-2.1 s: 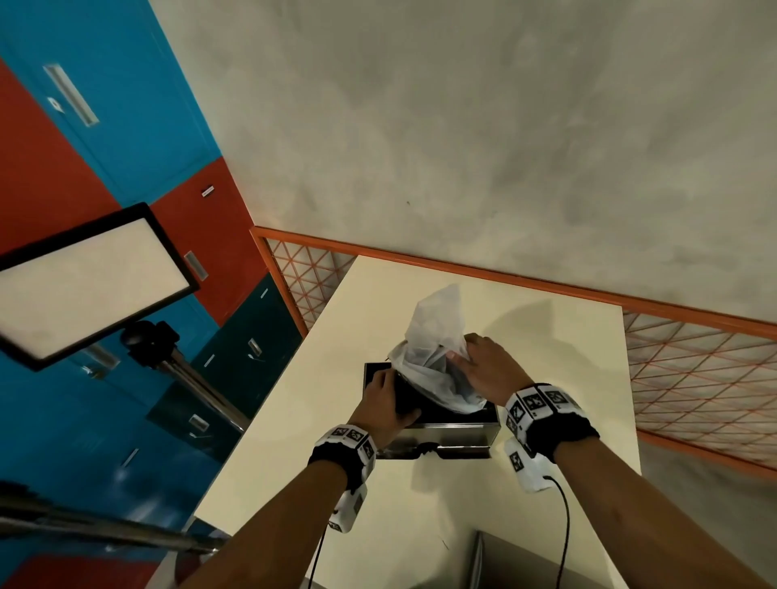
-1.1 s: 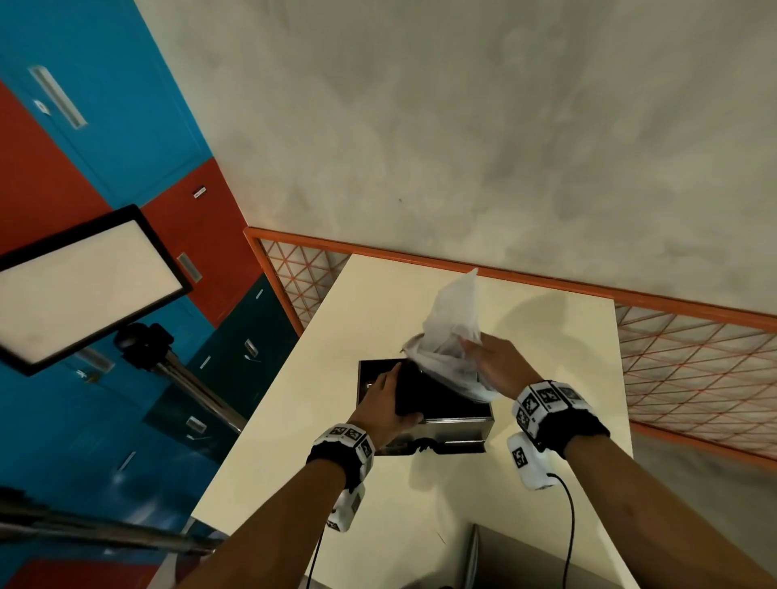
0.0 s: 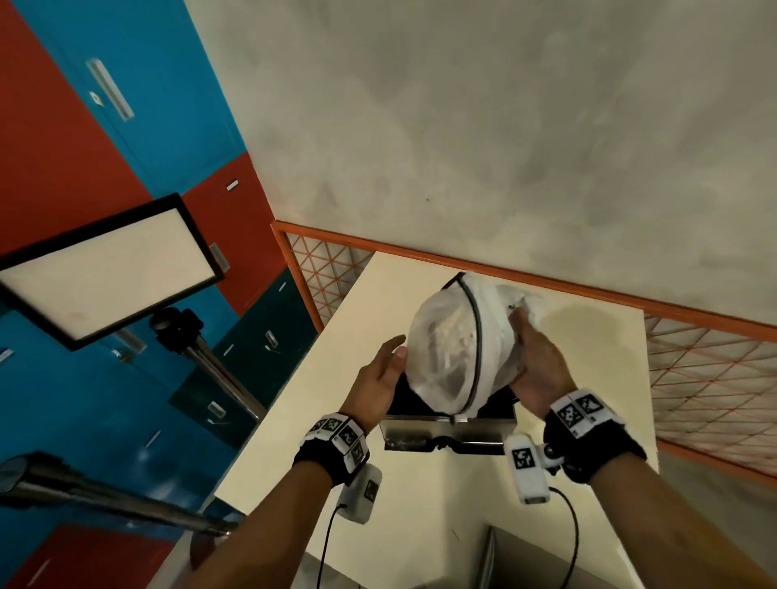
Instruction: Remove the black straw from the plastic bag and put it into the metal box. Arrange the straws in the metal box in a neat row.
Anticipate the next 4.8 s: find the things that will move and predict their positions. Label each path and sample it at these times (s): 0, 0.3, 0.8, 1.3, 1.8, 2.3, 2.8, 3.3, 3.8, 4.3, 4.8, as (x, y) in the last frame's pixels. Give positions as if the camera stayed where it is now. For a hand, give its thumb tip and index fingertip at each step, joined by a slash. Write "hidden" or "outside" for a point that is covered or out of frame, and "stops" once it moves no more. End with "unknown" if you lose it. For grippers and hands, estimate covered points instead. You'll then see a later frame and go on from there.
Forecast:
translucent white plastic bag: (463, 344) (384, 391) (307, 461) (331, 466) (312, 449) stops
bundle of black straws: (455, 404) (455, 404) (455, 404) (455, 404) (455, 404) (474, 379) (452, 373) (459, 376) (462, 374) (465, 372) (473, 373)
left hand: (406, 346)/(409, 337) (344, 374)/(352, 375) (253, 464)/(236, 457) (270, 472)/(266, 455) (374, 416)/(368, 380) (459, 411)/(427, 351) (456, 413)/(422, 349) (456, 412)/(424, 351) (451, 411)/(425, 352) (453, 415)/(436, 354) (458, 412)/(443, 358)
right hand: (516, 309)/(490, 323) (415, 355)/(402, 367) (321, 465)/(335, 438) (343, 466)/(365, 436) (417, 429)/(410, 433) (520, 364)/(529, 352) (471, 355)/(482, 345) (457, 417)/(465, 402) (462, 410)/(466, 403) (456, 392)/(459, 385) (456, 389)/(460, 394)

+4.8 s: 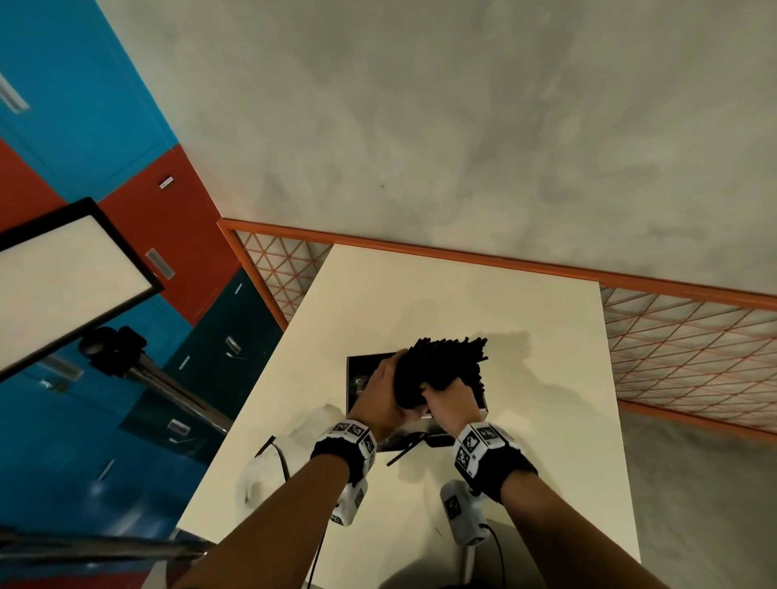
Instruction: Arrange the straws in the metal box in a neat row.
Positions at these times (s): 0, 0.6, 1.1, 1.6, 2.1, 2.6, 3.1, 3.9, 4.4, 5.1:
left hand: (428, 408)/(408, 353) (413, 396)/(408, 349) (414, 399)/(412, 347) (415, 399)/(411, 347) (412, 401)/(410, 346) (413, 400)/(410, 346) (408, 403)/(412, 344) (436, 403)/(420, 341) (427, 396)/(421, 345) (425, 409)/(405, 350)
right hand: (423, 385)/(428, 389) (428, 384)/(420, 384) (469, 412)/(456, 404) (473, 412)/(455, 387) (458, 406)/(440, 384) (464, 423)/(464, 413) (435, 395)/(426, 380) (446, 389)/(450, 395) (479, 343)/(482, 357) (472, 343)/(486, 329)

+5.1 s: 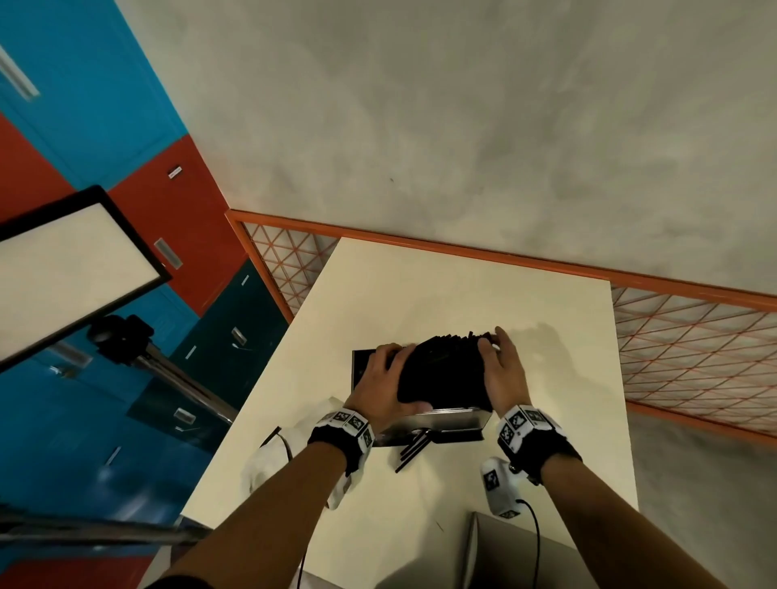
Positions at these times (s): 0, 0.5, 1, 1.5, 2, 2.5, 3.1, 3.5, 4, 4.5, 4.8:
bundle of black straws: (446, 372) (448, 369) (447, 364) (447, 365) (448, 371) (447, 371) (444, 372) (425, 381) (444, 367) (449, 366) (448, 361)
small bunch of black straws: (414, 449) (414, 449) (411, 453) (411, 460) (402, 491) (413, 512) hidden hidden hidden hidden hidden
single black straw: (407, 451) (407, 451) (407, 451) (407, 451) (407, 451) (407, 451) (407, 451) (407, 451) (407, 451) (402, 450) (398, 465)
left hand: (430, 405)/(411, 345) (435, 420)/(413, 345) (429, 409)/(404, 343) (429, 409)/(404, 344) (431, 418)/(405, 349) (429, 419)/(407, 349) (415, 359)/(424, 356) (406, 389)/(408, 377) (420, 400)/(398, 355) (434, 410)/(407, 339) (433, 404)/(408, 336)
right hand: (480, 340)/(494, 326) (449, 407)/(449, 416) (413, 433)/(417, 448) (412, 444)/(408, 458) (396, 507)/(390, 522) (406, 540)/(412, 548) (478, 394)/(476, 396) (440, 360)/(443, 368) (435, 419)/(426, 429) (415, 434)/(408, 445) (395, 467)/(391, 474)

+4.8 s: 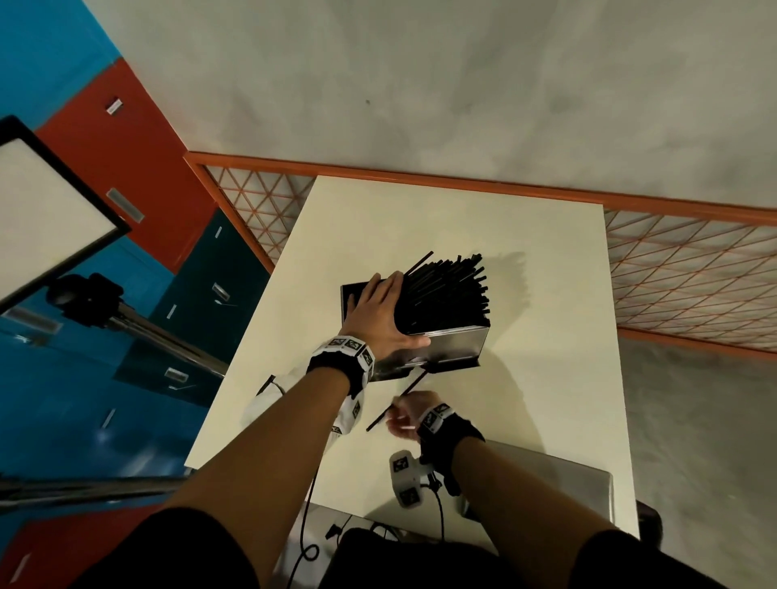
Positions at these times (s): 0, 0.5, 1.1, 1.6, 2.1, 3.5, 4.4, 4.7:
bundle of black straws: (442, 295) (441, 305) (426, 308) (441, 307) (436, 304) (435, 304) (426, 306) (426, 306)
single black straw: (397, 401) (434, 387) hidden hidden hidden hidden hidden hidden
left hand: (429, 339)/(398, 273) (416, 348)/(396, 279) (397, 338)/(392, 290) (408, 343)/(399, 285) (432, 350)/(397, 285) (423, 336)/(406, 285) (433, 341)/(397, 281) (433, 339)/(395, 280)
right hand: (394, 403)/(390, 410) (420, 406)/(416, 408) (459, 280)/(456, 272) (478, 341)/(477, 317) (446, 333)/(444, 322) (467, 302)/(465, 291) (455, 281)/(452, 279) (453, 279)/(443, 285)

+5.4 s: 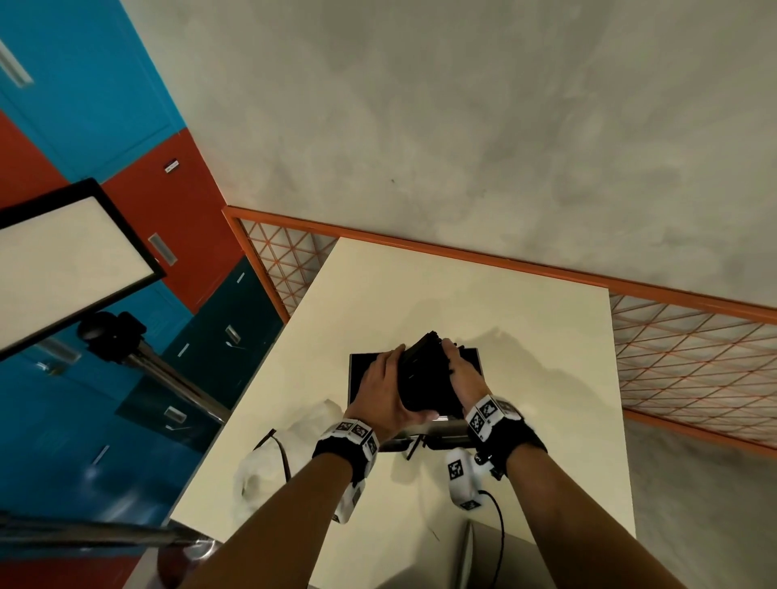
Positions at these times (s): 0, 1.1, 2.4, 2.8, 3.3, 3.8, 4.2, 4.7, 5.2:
bundle of black straws: (427, 375) (440, 370) (437, 378) (432, 381) (444, 384) (432, 379) (428, 383) (437, 379) (434, 375)
left hand: (437, 414)/(400, 348) (447, 409)/(410, 341) (426, 412)/(414, 348) (406, 411)/(411, 351) (415, 402)/(459, 351) (435, 400)/(412, 352) (434, 410)/(419, 357) (425, 394)/(418, 355) (421, 391)/(415, 352)
right hand: (444, 352)/(439, 350) (481, 341)/(456, 361) (485, 364)/(470, 358) (471, 348)/(476, 338) (490, 344)/(487, 334) (471, 350)/(466, 337) (454, 356)/(449, 347) (454, 404)/(458, 399) (446, 391)/(446, 395)

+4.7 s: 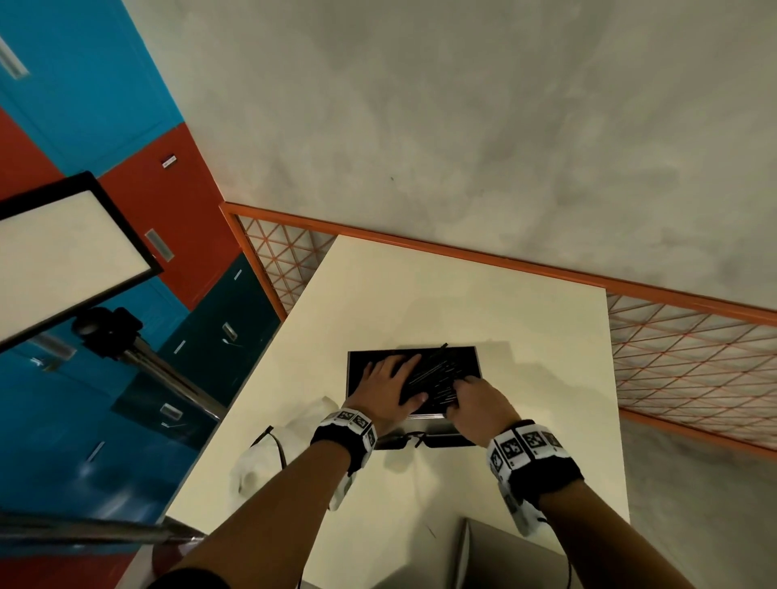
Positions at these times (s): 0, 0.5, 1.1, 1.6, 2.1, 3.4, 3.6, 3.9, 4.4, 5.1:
bundle of black straws: (435, 376) (432, 373) (429, 371) (428, 369) (428, 368) (431, 369) (436, 369) (442, 377) (452, 378) (431, 379)
left hand: (423, 392)/(416, 352) (419, 389)/(413, 350) (418, 394)/(409, 349) (419, 392)/(408, 348) (434, 406)/(408, 345) (428, 404)/(408, 346) (429, 399)/(414, 344) (425, 400)/(424, 352) (424, 402)/(437, 355) (433, 408)/(411, 350)
right hand: (452, 402)/(456, 397) (444, 389)/(444, 393) (434, 395)/(441, 398) (426, 398)/(429, 390) (442, 385)/(444, 385) (451, 359)/(449, 364) (460, 346)/(458, 361) (471, 358)/(462, 368) (495, 352)/(481, 361) (464, 353)/(470, 340)

